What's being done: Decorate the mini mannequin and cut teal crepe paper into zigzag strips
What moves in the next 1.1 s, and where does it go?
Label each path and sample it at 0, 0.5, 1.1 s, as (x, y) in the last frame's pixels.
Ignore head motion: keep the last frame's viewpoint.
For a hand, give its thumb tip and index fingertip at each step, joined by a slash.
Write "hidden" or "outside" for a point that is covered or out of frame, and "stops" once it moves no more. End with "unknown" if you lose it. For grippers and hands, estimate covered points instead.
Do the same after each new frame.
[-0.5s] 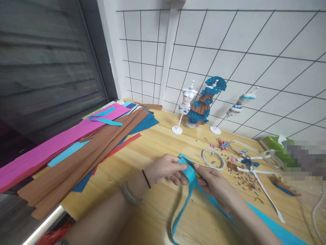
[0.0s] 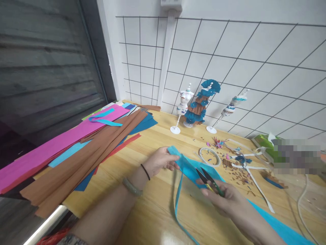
narrow teal crepe paper strip: (177, 208) (182, 230) (195, 231)
wide teal crepe paper sheet: (257, 212) (279, 235) (243, 213)
yellow and black thread snips: (210, 182) outside outside
left hand: (182, 158)/(180, 157) (180, 155)/(175, 156) (169, 146)/(165, 135)
right hand: (200, 185)/(197, 187) outside/(232, 239) outside

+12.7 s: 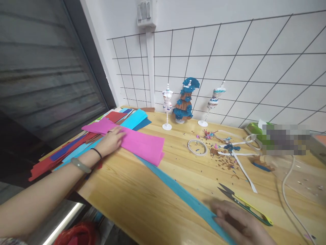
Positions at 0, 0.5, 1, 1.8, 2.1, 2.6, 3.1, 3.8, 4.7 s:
narrow teal crepe paper strip: (178, 190) (184, 207) (200, 200) (212, 196) (185, 182) (173, 167) (176, 171) (175, 163) (171, 157)
pink crepe paper sheet: (130, 140) (122, 137) stops
left hand: (121, 139)/(128, 134) (184, 202)/(189, 191) (172, 210)/(175, 193) (150, 172)/(151, 174) (137, 154)/(134, 156) (156, 135)/(157, 133) (209, 195)/(208, 194) (202, 185)/(199, 185) (193, 171)/(189, 162)

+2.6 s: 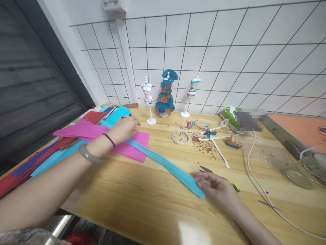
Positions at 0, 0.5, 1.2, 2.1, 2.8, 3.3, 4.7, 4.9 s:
narrow teal crepe paper strip: (158, 159) (160, 163) (159, 155) (155, 150) (150, 144) (152, 141) (158, 142) (158, 142)
yellow and black thread snips: (219, 177) (219, 177) (219, 177) (219, 177) (219, 177) (205, 171) (183, 160) (182, 160)
left hand: (139, 131)/(140, 129) (190, 178)/(189, 178) (183, 171)/(182, 172) (176, 160)/(173, 152) (167, 156)/(165, 147) (166, 155)/(163, 149) (177, 168)/(178, 170) (176, 167)/(177, 166)
right hand: (197, 183)/(194, 177) (198, 188)/(198, 182) (195, 188)/(194, 183) (198, 182)/(198, 189) (197, 176)/(194, 178) (213, 184)/(209, 180) (175, 165)/(174, 172) (176, 165)/(173, 168)

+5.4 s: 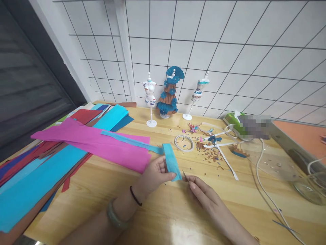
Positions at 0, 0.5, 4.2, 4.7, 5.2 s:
yellow and black thread snips: (187, 178) (199, 189) hidden hidden (191, 177)
left hand: (180, 175)/(177, 162) (187, 188)/(184, 171) unknown
right hand: (189, 183)/(182, 181) (184, 188)/(184, 192) unknown

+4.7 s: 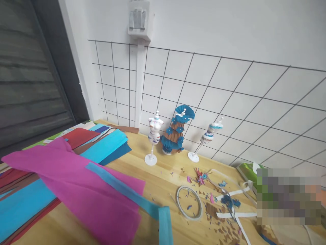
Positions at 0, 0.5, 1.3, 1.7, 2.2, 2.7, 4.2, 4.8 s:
narrow teal crepe paper strip: hidden (155, 211) (156, 217) (157, 220) (156, 221) (156, 224) stops

